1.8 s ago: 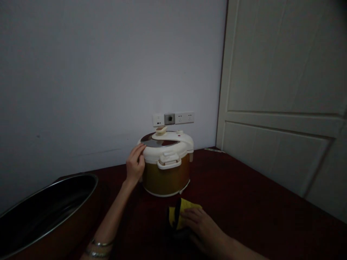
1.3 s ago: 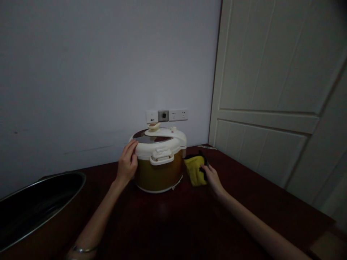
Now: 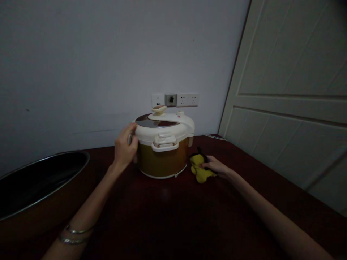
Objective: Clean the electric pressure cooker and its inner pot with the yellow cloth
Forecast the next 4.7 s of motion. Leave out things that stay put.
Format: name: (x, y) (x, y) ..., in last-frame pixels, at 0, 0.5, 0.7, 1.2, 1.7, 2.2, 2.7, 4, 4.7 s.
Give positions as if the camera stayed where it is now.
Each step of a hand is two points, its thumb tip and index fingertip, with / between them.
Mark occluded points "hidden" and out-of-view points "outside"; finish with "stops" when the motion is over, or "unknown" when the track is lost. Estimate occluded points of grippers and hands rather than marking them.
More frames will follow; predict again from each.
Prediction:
yellow cloth with dark edging: (200, 167) (203, 178) (202, 178) (199, 182) (203, 187) (198, 186) (188, 178) (186, 176) (184, 176)
left hand: (135, 136)/(139, 126) (187, 177)/(189, 176) (196, 176)/(186, 165) (192, 183)/(190, 174) (190, 182)/(187, 182) (198, 199)/(197, 191) (184, 178)/(187, 186) (181, 182)/(186, 190) (179, 184)/(181, 191)
right hand: (199, 167)/(196, 162) (201, 171)/(195, 167) (197, 165)/(192, 165) (202, 181)/(190, 168) (210, 191)/(190, 172) (200, 185)/(193, 175) (189, 176)/(189, 174) (186, 170)/(187, 173) (187, 168)/(188, 171)

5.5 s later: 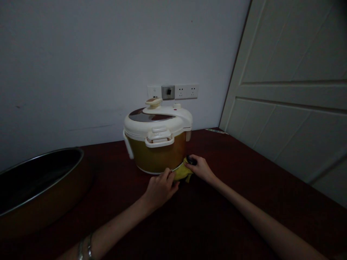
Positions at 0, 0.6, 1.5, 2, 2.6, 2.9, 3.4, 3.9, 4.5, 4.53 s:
yellow cloth with dark edging: (183, 170) (177, 176) (181, 171) (183, 169) (181, 171) (182, 171) (182, 170) (193, 184) (188, 187) (190, 183)
left hand: (179, 183)/(177, 181) (174, 178)/(169, 183) (176, 172)/(169, 178) (177, 172)/(171, 177) (174, 173)/(166, 179) (175, 172)/(168, 178) (175, 174)/(171, 179) (187, 189)/(179, 194) (176, 190)/(168, 197) (174, 187)/(167, 194)
right hand: (185, 164)/(186, 164) (179, 171)/(185, 171) (183, 163)/(188, 168) (183, 162)/(189, 166) (181, 163)/(187, 168) (182, 162)/(189, 167) (182, 162)/(188, 167) (191, 176)/(192, 178) (191, 187)/(188, 175) (193, 183)/(190, 172)

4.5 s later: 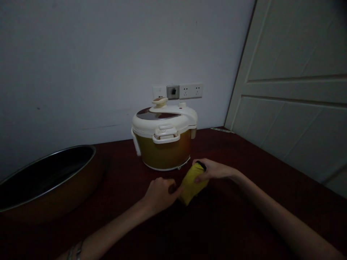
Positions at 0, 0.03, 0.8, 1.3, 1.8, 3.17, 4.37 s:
yellow cloth with dark edging: (194, 182) (196, 179) (198, 162) (197, 165) hidden (200, 152) (200, 188)
left hand: (182, 185)/(175, 192) (180, 182)/(173, 189) (158, 149)/(155, 138) (149, 150)/(129, 136) (157, 153)/(131, 138) (150, 153)/(132, 133) (120, 157)/(127, 158)
right hand: (197, 182)/(193, 171) (199, 178)/(195, 168) (199, 166)/(196, 160) (199, 170)/(195, 162) unknown

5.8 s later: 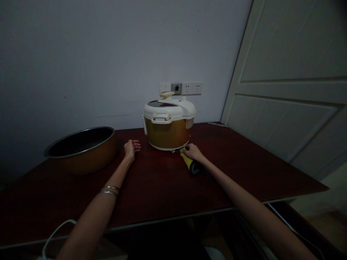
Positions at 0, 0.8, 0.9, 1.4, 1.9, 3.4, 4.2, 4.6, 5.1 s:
yellow cloth with dark edging: (190, 162) (189, 159) (188, 160) (192, 161) (181, 159) (177, 164) (136, 117) (145, 135) (147, 137)
left hand: (134, 141)/(139, 141) (134, 142)/(138, 142) (134, 142)/(138, 142) (132, 139)/(135, 142) (173, 160)/(166, 163) (173, 162)/(167, 163) (135, 118)/(132, 116) (145, 135)/(144, 133) (147, 137)/(146, 135)
right hand: (182, 152)/(182, 149) (184, 149)/(187, 148) (183, 149)/(186, 148) (185, 150)/(188, 148) (185, 149)/(184, 151) (175, 155)/(180, 151) (189, 146)/(189, 143) stops

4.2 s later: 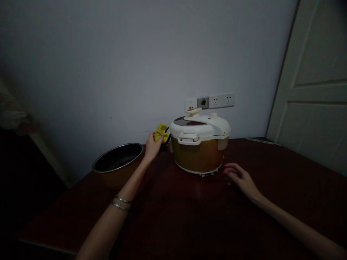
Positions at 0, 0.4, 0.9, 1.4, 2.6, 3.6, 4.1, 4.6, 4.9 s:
yellow cloth with dark edging: (163, 136) (171, 153) (173, 155) (173, 153) (179, 160) (206, 162) (203, 163) (207, 166) (218, 178)
left hand: (162, 137)/(160, 134) (171, 153)/(170, 151) (173, 155)/(173, 153) (172, 153)/(171, 150) (180, 161)/(176, 155) (202, 168)/(205, 163) (197, 171)/(203, 164) (204, 173)/(206, 166) (220, 181)/(220, 174)
right hand: (225, 173)/(225, 168) (225, 176)/(223, 171) (225, 176)/(223, 171) (223, 177)/(221, 172) (223, 179)/(221, 173) (223, 181)/(220, 176) (223, 182)/(219, 177) (218, 180)/(214, 168) (218, 181)/(217, 161)

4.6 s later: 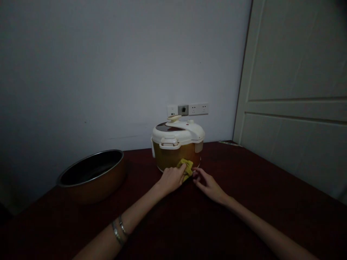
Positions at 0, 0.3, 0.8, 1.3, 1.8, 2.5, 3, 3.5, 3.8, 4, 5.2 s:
yellow cloth with dark edging: (186, 169) (195, 178) (212, 152) (188, 141) (187, 147) (186, 152) (187, 149) (187, 149) (185, 165) (187, 183) (188, 180)
left hand: (183, 175)/(185, 169) (196, 181)/(196, 175) (168, 140)/(171, 138) (151, 136)/(158, 127) (153, 139)/(160, 130) (153, 139)/(161, 130) (154, 139)/(161, 130) (153, 140)/(160, 130) stops
right hand: (195, 180)/(192, 170) (194, 181)/(193, 163) (215, 154)/(220, 151) (190, 152)/(185, 136) (191, 156)/(185, 144) (188, 157)/(183, 146) (189, 157)/(184, 142) (190, 159)/(184, 141) (191, 176)/(181, 157) (196, 194)/(184, 178) (191, 184)/(182, 182)

